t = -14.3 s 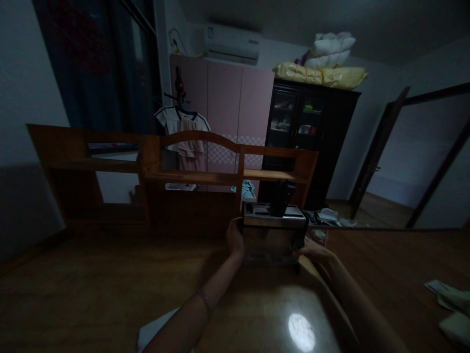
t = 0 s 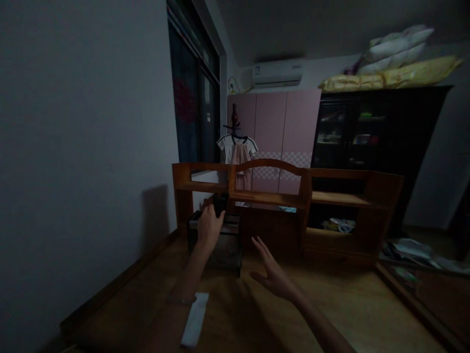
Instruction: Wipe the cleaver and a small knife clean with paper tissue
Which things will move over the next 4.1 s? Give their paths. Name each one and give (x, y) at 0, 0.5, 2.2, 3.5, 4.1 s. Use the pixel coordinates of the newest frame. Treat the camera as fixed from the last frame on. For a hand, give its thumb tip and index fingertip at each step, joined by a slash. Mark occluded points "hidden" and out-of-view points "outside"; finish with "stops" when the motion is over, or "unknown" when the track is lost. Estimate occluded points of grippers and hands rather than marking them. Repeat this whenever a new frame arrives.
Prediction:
black-handled steel cleaver: (219, 205) (225, 195) (315, 284) hidden (304, 270)
white paper tissue: (195, 319) (195, 319) (189, 316) (311, 279) (296, 288)
left hand: (223, 211)/(216, 209) (227, 170)/(218, 171) (187, 346)/(193, 331) (310, 304)/(318, 284) (283, 266)/(289, 267)
right hand: (255, 274)/(256, 241) (322, 301)/(319, 269) (322, 281)/(321, 280) unknown

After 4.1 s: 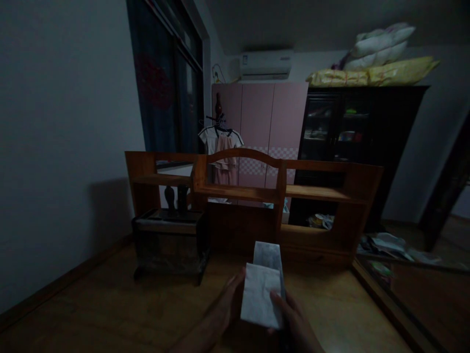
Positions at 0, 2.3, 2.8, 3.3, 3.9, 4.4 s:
black-handled steel cleaver: (271, 275) (266, 320) (266, 316) (266, 317) (271, 315) (265, 325)
white paper tissue: (261, 296) (247, 286) (249, 286) (251, 287) (254, 292) (251, 300)
right hand: (274, 292)/(269, 290) (265, 307)/(262, 313) (268, 305)/(264, 313) (271, 296)/(265, 319) (270, 301)/(270, 316) (265, 308)/(262, 316)

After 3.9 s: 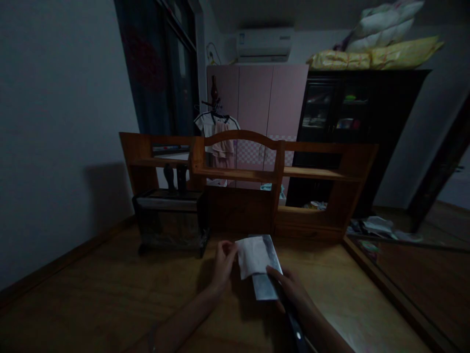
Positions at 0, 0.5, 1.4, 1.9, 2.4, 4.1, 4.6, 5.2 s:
left hand: (237, 243)/(232, 245) (253, 252)/(253, 260) (250, 250)/(252, 258) (250, 252)/(251, 256) (246, 251)/(248, 252) (250, 252)/(249, 244) (253, 262)/(254, 245) (249, 268)/(256, 247)
right hand: (267, 266)/(267, 278) (263, 269)/(260, 278) (273, 264)/(267, 287) (277, 256)/(258, 270) (268, 286)/(259, 277) unknown

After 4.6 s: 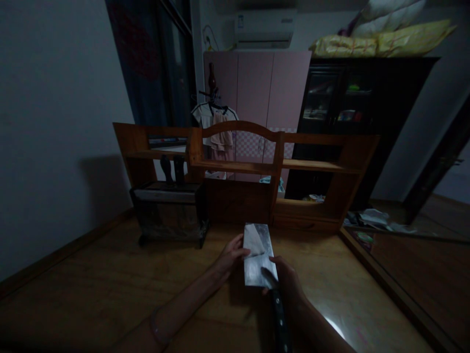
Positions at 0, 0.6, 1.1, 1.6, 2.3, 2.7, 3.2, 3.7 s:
black-handled steel cleaver: hidden (261, 268) (261, 269) (255, 274) (253, 275) (254, 274) (259, 273) (255, 276)
white paper tissue: (253, 241) (251, 244) (247, 246) (242, 249) (239, 249) (242, 245) (250, 242) (249, 243)
left hand: (252, 251)/(253, 235) (247, 257)/(254, 237) (246, 241)/(251, 236) (245, 244)/(246, 236) (249, 251)/(251, 243) (251, 245)/(236, 223) (255, 253)/(263, 241) (258, 261)/(266, 242)

